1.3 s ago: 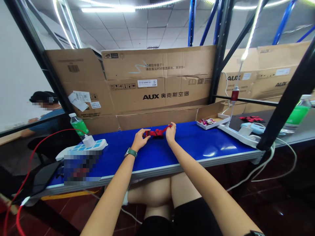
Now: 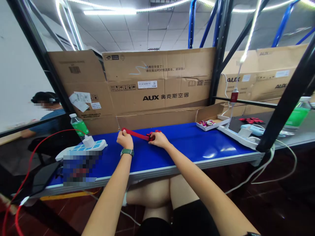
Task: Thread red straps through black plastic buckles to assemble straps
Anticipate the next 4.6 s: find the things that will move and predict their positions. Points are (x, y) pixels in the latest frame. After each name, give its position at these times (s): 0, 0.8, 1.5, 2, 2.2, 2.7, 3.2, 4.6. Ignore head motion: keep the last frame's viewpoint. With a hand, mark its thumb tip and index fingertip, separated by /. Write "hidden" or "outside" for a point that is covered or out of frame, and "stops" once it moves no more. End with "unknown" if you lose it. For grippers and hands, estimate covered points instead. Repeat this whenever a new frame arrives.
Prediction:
red strap: (136, 134) (129, 138) (131, 149) (131, 144) stops
red strap: hidden hidden hidden (156, 136) (154, 135) (154, 134) (150, 133) (149, 133)
left hand: (124, 131)/(127, 133) (121, 132)/(124, 128) (130, 140)/(133, 138) (136, 137)/(137, 134) (152, 140)/(156, 130) (152, 138)/(154, 134) (150, 138)/(151, 133) (147, 135)/(147, 130)
right hand: (150, 143)/(150, 139) (145, 146)/(143, 140) (149, 141)/(146, 142) (159, 135)/(157, 132) (159, 134)/(160, 131) (157, 133)/(158, 131) (154, 132)/(154, 135) (165, 128)/(164, 122)

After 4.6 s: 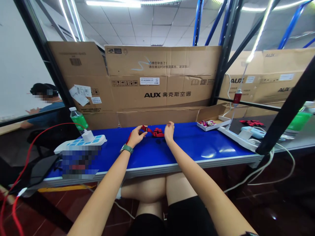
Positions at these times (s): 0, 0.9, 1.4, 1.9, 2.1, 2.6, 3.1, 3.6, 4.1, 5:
red strap: (149, 130) (143, 128) (136, 127) (134, 133) (134, 135) (139, 134) (125, 142) stops
red strap: hidden hidden hidden hidden hidden hidden (149, 134) (149, 133) (149, 135) (151, 128)
left hand: (147, 132)/(147, 127) (132, 124)/(134, 125) (120, 127)/(122, 127) unknown
right hand: (165, 126)/(164, 120) (151, 134)/(152, 131) (153, 133)/(154, 131) (167, 133)/(170, 130) (161, 133)/(159, 128) (150, 141)/(150, 138) (155, 135)/(151, 132) (155, 131)/(152, 130) (152, 133)/(153, 133) (157, 124)/(157, 127)

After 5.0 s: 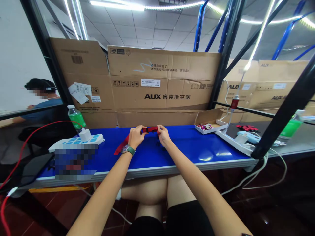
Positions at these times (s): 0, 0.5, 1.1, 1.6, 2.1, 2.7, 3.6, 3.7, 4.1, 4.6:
red strap: (151, 129) (152, 133) (148, 133) (134, 125) hidden hidden hidden hidden (132, 137) (132, 137)
left hand: (148, 133)/(147, 129) (142, 132)/(143, 128) (146, 133)/(145, 133) (122, 128)/(121, 125) unknown
right hand: (157, 126)/(156, 129) (171, 129)/(173, 124) (148, 135)/(150, 133) (161, 133)/(162, 132) (158, 136)/(159, 132) (156, 129)/(154, 129) (155, 127)/(154, 128) (162, 126)/(160, 123) (150, 136)/(150, 131) (149, 137)/(149, 134)

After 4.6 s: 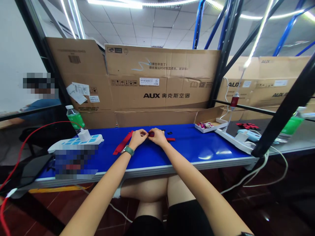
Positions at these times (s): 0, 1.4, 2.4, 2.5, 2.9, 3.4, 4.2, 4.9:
red strap: (131, 137) (131, 137) (131, 137) (131, 137) (131, 137) (134, 136) (138, 136) (135, 131)
red strap: (153, 135) (135, 136) (141, 144) stops
left hand: (148, 134)/(148, 134) (128, 123)/(127, 122) (139, 138)/(138, 134) (138, 138)/(138, 133) (148, 139)/(148, 135) (141, 135)/(141, 131) (134, 139)/(133, 136) (135, 132)/(137, 129)
right hand: (148, 136)/(148, 133) (167, 136)/(167, 131) (142, 146)/(139, 142) (143, 143)/(140, 138) (148, 139)/(151, 134) (154, 133)/(155, 131) (171, 133)/(169, 130) (160, 125)/(162, 124)

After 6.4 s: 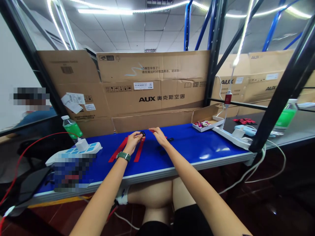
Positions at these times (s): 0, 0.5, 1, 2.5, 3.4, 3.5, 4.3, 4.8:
red strap: (143, 138) (147, 136) (146, 137) (147, 139) (141, 135) (141, 136) (148, 144) (148, 145)
left hand: (143, 135)/(141, 134) (145, 136)/(143, 135) (146, 138)/(145, 136) (146, 137)/(145, 137) (137, 132)/(136, 133) (137, 135)/(136, 135) (144, 141)/(145, 141) (150, 146)/(153, 143)
right hand: (154, 132)/(149, 130) (151, 131)/(150, 136) (148, 136)/(148, 137) (147, 137)/(149, 134) (147, 136)/(145, 133) (147, 137)/(145, 135) (160, 137)/(157, 136) (159, 134)/(157, 133)

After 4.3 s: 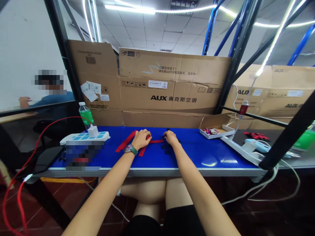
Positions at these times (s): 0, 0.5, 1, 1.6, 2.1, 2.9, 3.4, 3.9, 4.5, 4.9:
red strap: (155, 142) (154, 142) (153, 139) (152, 136) (154, 133) (154, 135) (153, 137) (160, 140) (156, 137) (154, 135)
black plastic buckle: hidden hidden hidden (159, 130) (155, 133) (154, 134) (155, 135) (154, 140) (153, 135) (152, 132)
left hand: (151, 138)/(151, 138) (156, 144)/(159, 142) (154, 142)/(156, 139) (152, 136)/(154, 134) (152, 134)/(153, 132) (155, 136)/(154, 134) (156, 140)/(155, 137) (154, 144)/(154, 139) (151, 138)/(155, 137) (151, 133)/(152, 134)
right hand: (166, 137)/(163, 136) (166, 134)/(164, 133) (177, 141)/(175, 138) (159, 131)/(161, 129) (156, 133)/(157, 131) (154, 136)/(156, 136) (157, 133)/(159, 135) (166, 132)/(165, 130) (157, 135)/(156, 133) (155, 134)/(154, 133)

